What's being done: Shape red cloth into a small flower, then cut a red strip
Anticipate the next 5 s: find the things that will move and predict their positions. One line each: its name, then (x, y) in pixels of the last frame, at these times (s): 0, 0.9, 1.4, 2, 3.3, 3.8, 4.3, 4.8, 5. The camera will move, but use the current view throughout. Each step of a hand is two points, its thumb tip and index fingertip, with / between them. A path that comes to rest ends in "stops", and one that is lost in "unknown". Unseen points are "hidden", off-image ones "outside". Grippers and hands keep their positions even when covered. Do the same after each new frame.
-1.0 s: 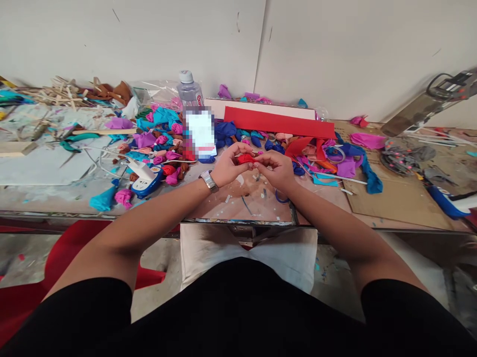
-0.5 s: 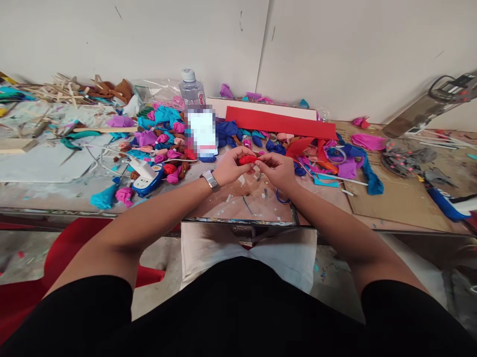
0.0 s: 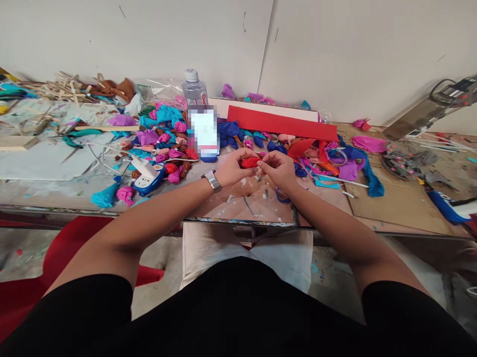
small red cloth flower: (250, 162) (249, 160) (250, 164) (247, 162) (252, 162) (257, 159) (258, 168) (260, 166) (261, 164)
left hand: (257, 172)/(257, 160) (260, 167)/(256, 166) (257, 166)/(254, 165) (256, 172)/(254, 169) (248, 172)/(254, 150) (253, 170)/(254, 155) (250, 172)/(252, 157) (256, 168)/(252, 161) (258, 166)/(252, 163)
right hand: (256, 162)/(264, 164) (257, 163)/(257, 162) (257, 165)/(253, 162) (258, 164)/(253, 161) (251, 170)/(252, 164) (254, 167)/(256, 156) (250, 178)/(251, 163) (252, 173)/(253, 164) (253, 172)/(254, 162)

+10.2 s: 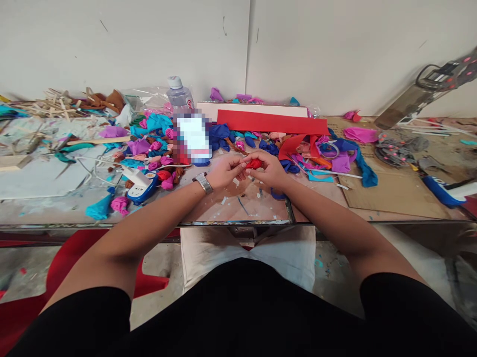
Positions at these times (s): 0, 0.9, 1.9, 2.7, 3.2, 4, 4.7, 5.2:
left hand: (250, 164)/(245, 173) (250, 165)/(248, 169) (248, 161)/(245, 160) stops

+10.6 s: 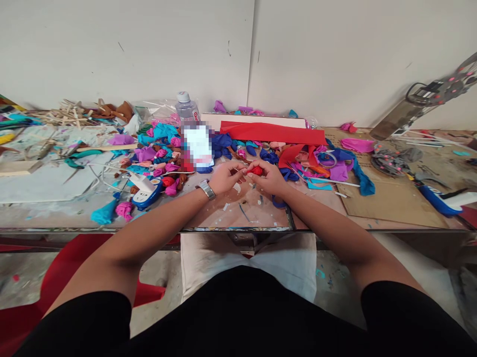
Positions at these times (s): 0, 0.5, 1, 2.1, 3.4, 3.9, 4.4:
small red cloth flower: (256, 171) (254, 172) (250, 167) (238, 150) (236, 142) stops
long red cloth strip: (271, 133) (271, 133) (271, 133) (271, 133) (271, 133) (273, 123) (245, 149)
left hand: (251, 171)/(247, 175) (251, 171)/(247, 173) (248, 168)/(245, 168) (240, 158)/(237, 153) (244, 159)/(246, 168) (245, 160)/(246, 169) (227, 144)/(247, 162)
right hand: (249, 175)/(248, 172) (248, 177)/(247, 171) (247, 174)/(245, 166) (243, 162)/(242, 148) (245, 137)/(244, 134) (262, 129)/(258, 124) (257, 181)/(249, 184)

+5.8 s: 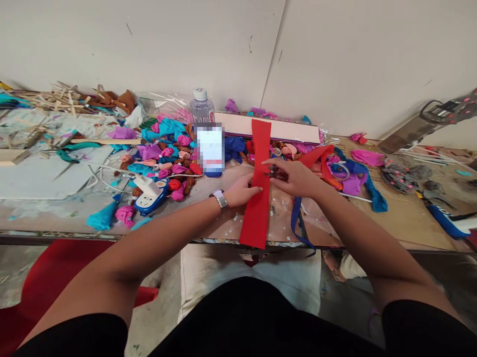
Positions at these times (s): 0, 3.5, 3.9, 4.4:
long red cloth strip: (259, 182) (266, 186) (270, 184) (267, 173)
right hand: (273, 180)/(263, 166) (267, 183)/(262, 184) (274, 181)/(269, 180) (284, 179)/(280, 176)

